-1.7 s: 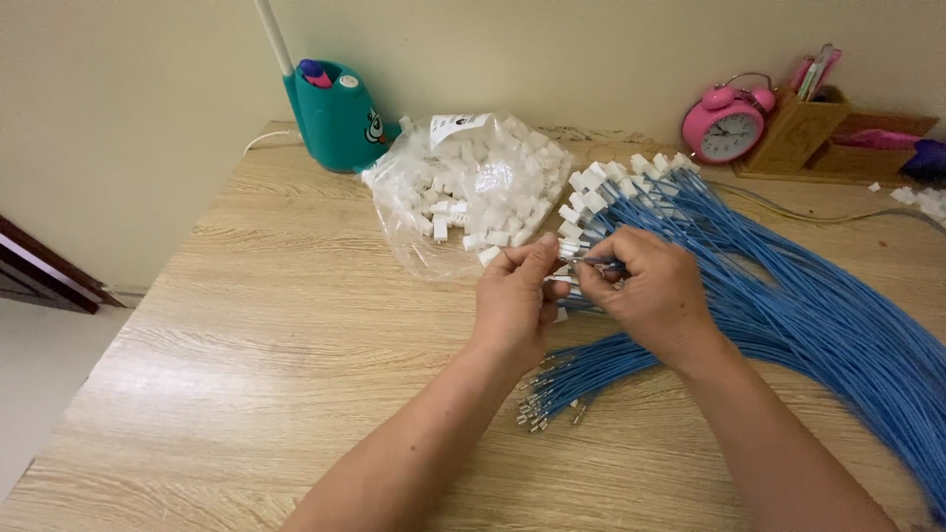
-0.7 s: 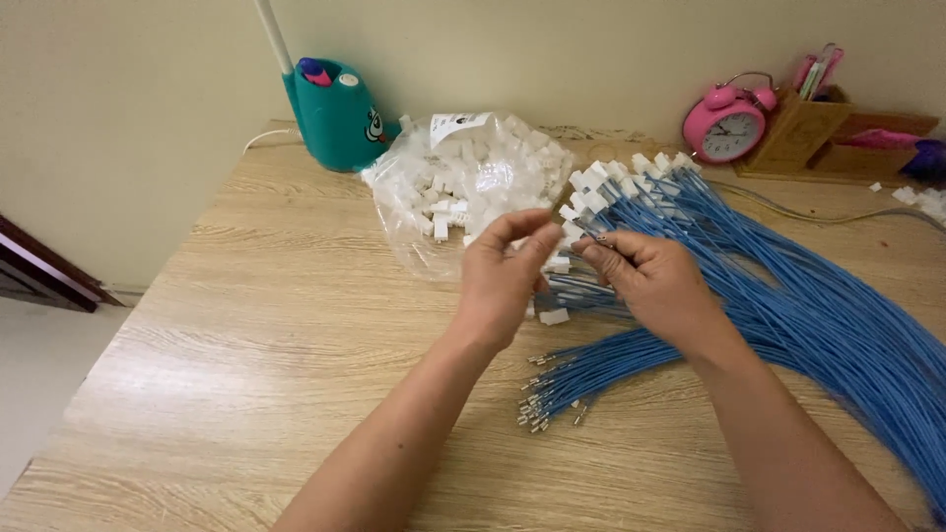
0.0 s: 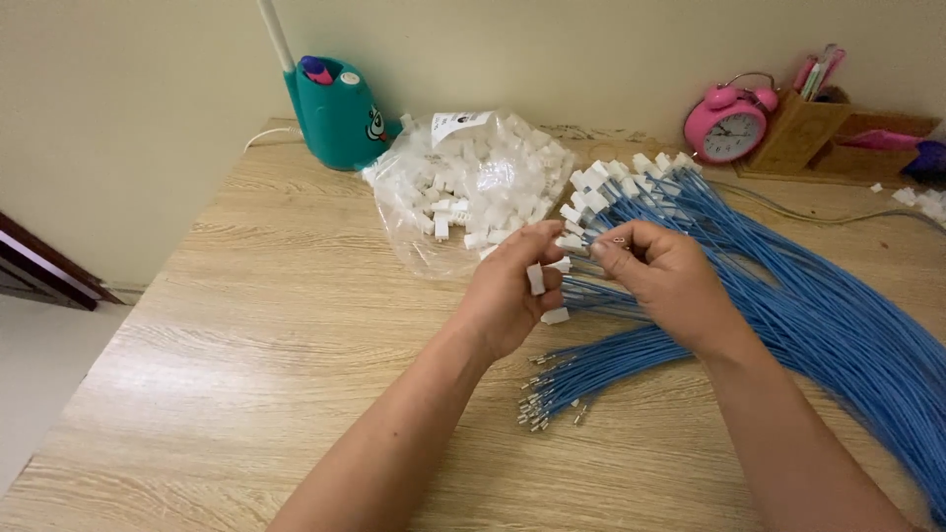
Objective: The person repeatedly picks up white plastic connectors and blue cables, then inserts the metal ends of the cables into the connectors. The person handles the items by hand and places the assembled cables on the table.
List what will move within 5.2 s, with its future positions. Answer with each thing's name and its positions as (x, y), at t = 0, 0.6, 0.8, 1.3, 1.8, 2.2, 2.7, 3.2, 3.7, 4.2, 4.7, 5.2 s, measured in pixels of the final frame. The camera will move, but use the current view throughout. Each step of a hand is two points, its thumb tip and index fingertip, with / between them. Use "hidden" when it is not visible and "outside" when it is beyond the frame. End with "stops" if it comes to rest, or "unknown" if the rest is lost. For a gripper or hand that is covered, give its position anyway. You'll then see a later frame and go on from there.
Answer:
white plastic connector: (535, 279) (542, 235) (541, 233) (545, 232) (550, 233) (548, 232) (554, 236) (552, 231) (549, 237) (551, 237) (551, 238) (548, 244)
left hand: (550, 230)/(560, 225) (538, 232)/(535, 212) (531, 225)/(533, 211) (530, 226)/(536, 216) (534, 227)/(538, 217) (533, 227)/(542, 223) (543, 231)/(542, 217) (535, 227)/(541, 216) (548, 244)/(539, 210) (549, 247)/(542, 220) (553, 245)/(551, 214) (544, 253)/(554, 225)
right hand: (595, 242)/(589, 249) (596, 252)/(592, 247) (593, 254)/(593, 245) (595, 251)/(592, 253) (599, 253)/(591, 259) (600, 253)/(594, 259) (605, 251)/(600, 261) (606, 250)/(599, 260) (610, 240)/(606, 262) (612, 241)/(608, 259) (605, 248)/(602, 243) (602, 256)/(599, 255)

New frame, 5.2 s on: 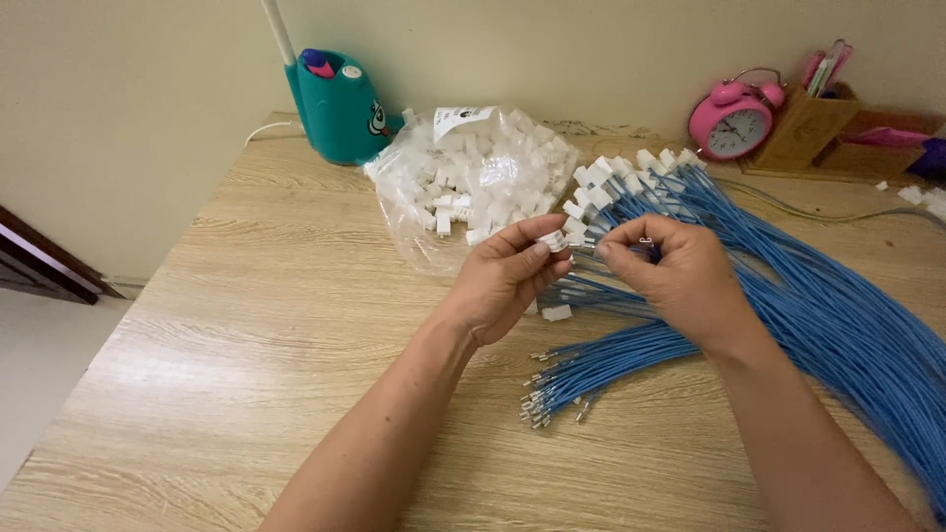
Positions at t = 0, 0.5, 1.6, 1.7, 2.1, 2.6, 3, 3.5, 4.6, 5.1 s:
left hand: (549, 249)/(559, 221) (551, 249)/(565, 228) (556, 243)/(564, 228) (557, 244)/(563, 227) (529, 238)/(542, 221) (545, 348)/(552, 338) (436, 211)/(459, 211) (434, 219)/(437, 216) (538, 208)/(535, 202) unknown
right hand: (607, 253)/(605, 252) (602, 255)/(601, 250) (594, 244)/(587, 255) (589, 245)/(582, 250) (609, 231)/(602, 232) (591, 271)/(591, 277) (570, 323)/(569, 323) (576, 374)/(570, 359) (531, 335)/(528, 318) unknown

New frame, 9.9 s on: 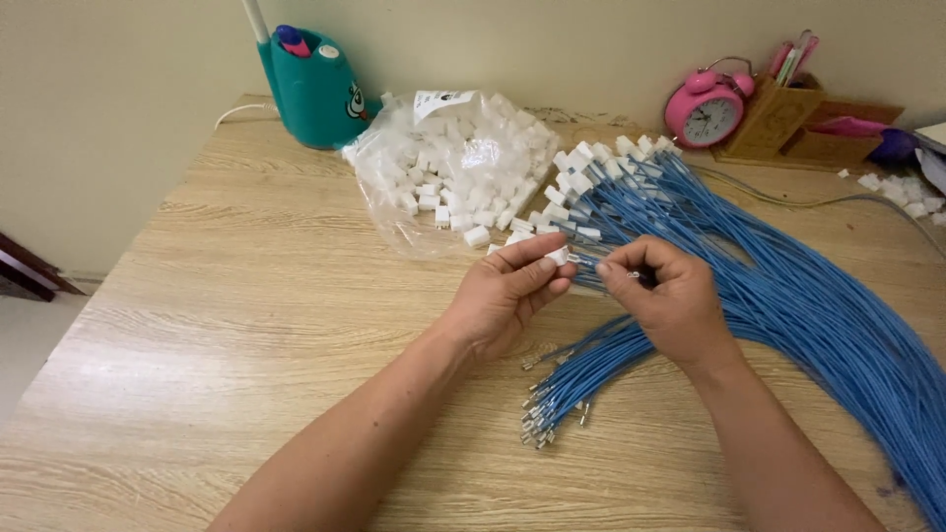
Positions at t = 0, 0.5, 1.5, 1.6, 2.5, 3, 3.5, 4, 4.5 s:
white plastic connector: (557, 256) (557, 258) (556, 267) (556, 267) (560, 272) (531, 261) (529, 312) stops
blue cable with metal ends: (597, 263) (597, 267) (584, 273) (584, 272) (587, 279) (568, 261) (571, 302) (557, 307) (557, 307)
left hand: (555, 263)/(560, 238) (559, 267)/(559, 235) (563, 277)/(560, 249) (564, 276)/(561, 250) (570, 282)/(564, 257) (534, 265)/(537, 242) (433, 216)/(440, 196) stops
right hand: (603, 270)/(604, 270) (602, 271)/(608, 267) (587, 280)/(586, 276) (586, 279)/(585, 277) (581, 278)/(578, 284) (590, 260)/(572, 253) (584, 279)/(597, 275) (557, 345)/(554, 339) (561, 324)/(563, 326)

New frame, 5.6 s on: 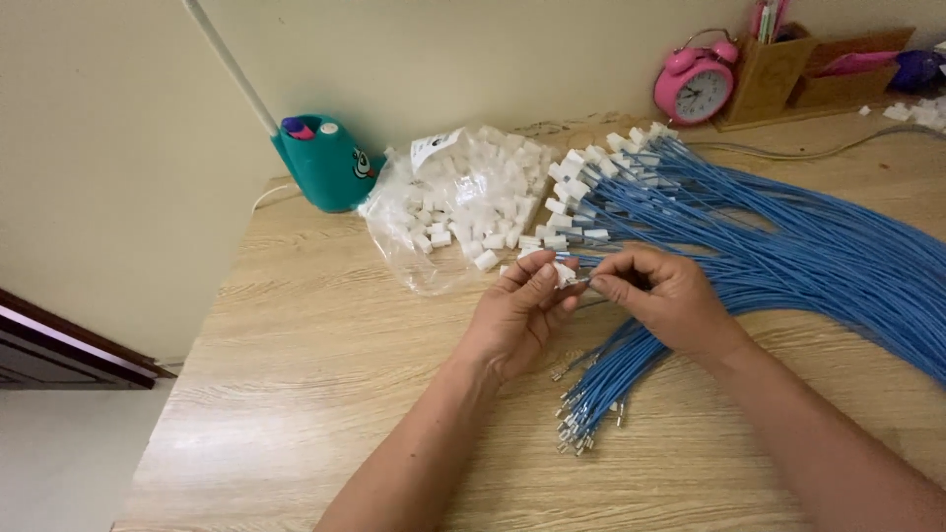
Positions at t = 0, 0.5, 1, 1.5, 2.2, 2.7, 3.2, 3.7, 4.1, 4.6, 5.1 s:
white plastic connector: (563, 273) (555, 268) (556, 266) (558, 266) (563, 275) (563, 283) (568, 270) (562, 301) stops
blue cable with metal ends: hidden hidden hidden hidden hidden hidden (578, 356) (578, 356) (583, 363) (575, 340) (591, 265)
left hand: (550, 267)/(552, 254) (547, 269)/(553, 244) (545, 269)/(552, 249) (544, 267)/(551, 252) (558, 279)/(559, 261) (561, 283)/(560, 266) (445, 233)/(449, 220) (458, 259)/(462, 245) (490, 272)/(469, 272) (467, 256)/(455, 247) (532, 251)/(544, 243)
right hand: (596, 275)/(593, 270) (594, 283)/(595, 277) (596, 275)/(597, 268) (594, 275)/(597, 270) (585, 280)/(586, 286) (581, 283)/(586, 292) (596, 268)/(592, 265) (586, 352)/(586, 344) (595, 373)/(589, 362) (580, 336)/(591, 349) (596, 271)/(588, 268)

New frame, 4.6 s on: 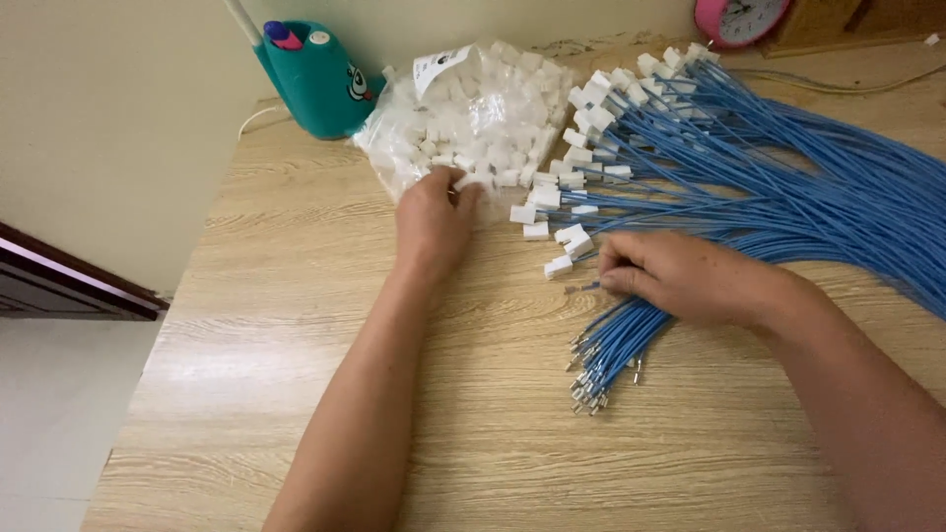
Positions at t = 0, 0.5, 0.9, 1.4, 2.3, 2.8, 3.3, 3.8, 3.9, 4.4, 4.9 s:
white plastic connector: (467, 182) hidden hidden hidden (577, 198) (578, 202) (586, 204) (585, 205) (587, 206) (589, 207) (594, 217)
blue cable with metal ends: (594, 285) (619, 203) (613, 201) (613, 207) (636, 185) (632, 191) (628, 200) (624, 210) (626, 211) (615, 212) (615, 222)
left hand: (479, 191)/(465, 181) (555, 185)/(568, 177) (571, 186)/(573, 207) (590, 206)/(587, 223) (561, 196)/(581, 175) (561, 189)/(576, 184) (568, 204)/(585, 187) (568, 203)/(587, 186) (569, 202)/(586, 186) (573, 202)/(587, 190) (580, 208)/(591, 196)
right hand: (601, 282)/(611, 296) (626, 209)/(616, 207) (626, 206)/(616, 201) (627, 206)/(620, 200) (649, 180)/(643, 185) (639, 187)/(642, 183) (638, 202)/(637, 197) (627, 213)/(626, 207) (629, 210)/(628, 206) (622, 213)/(620, 212) (615, 218)/(614, 222)

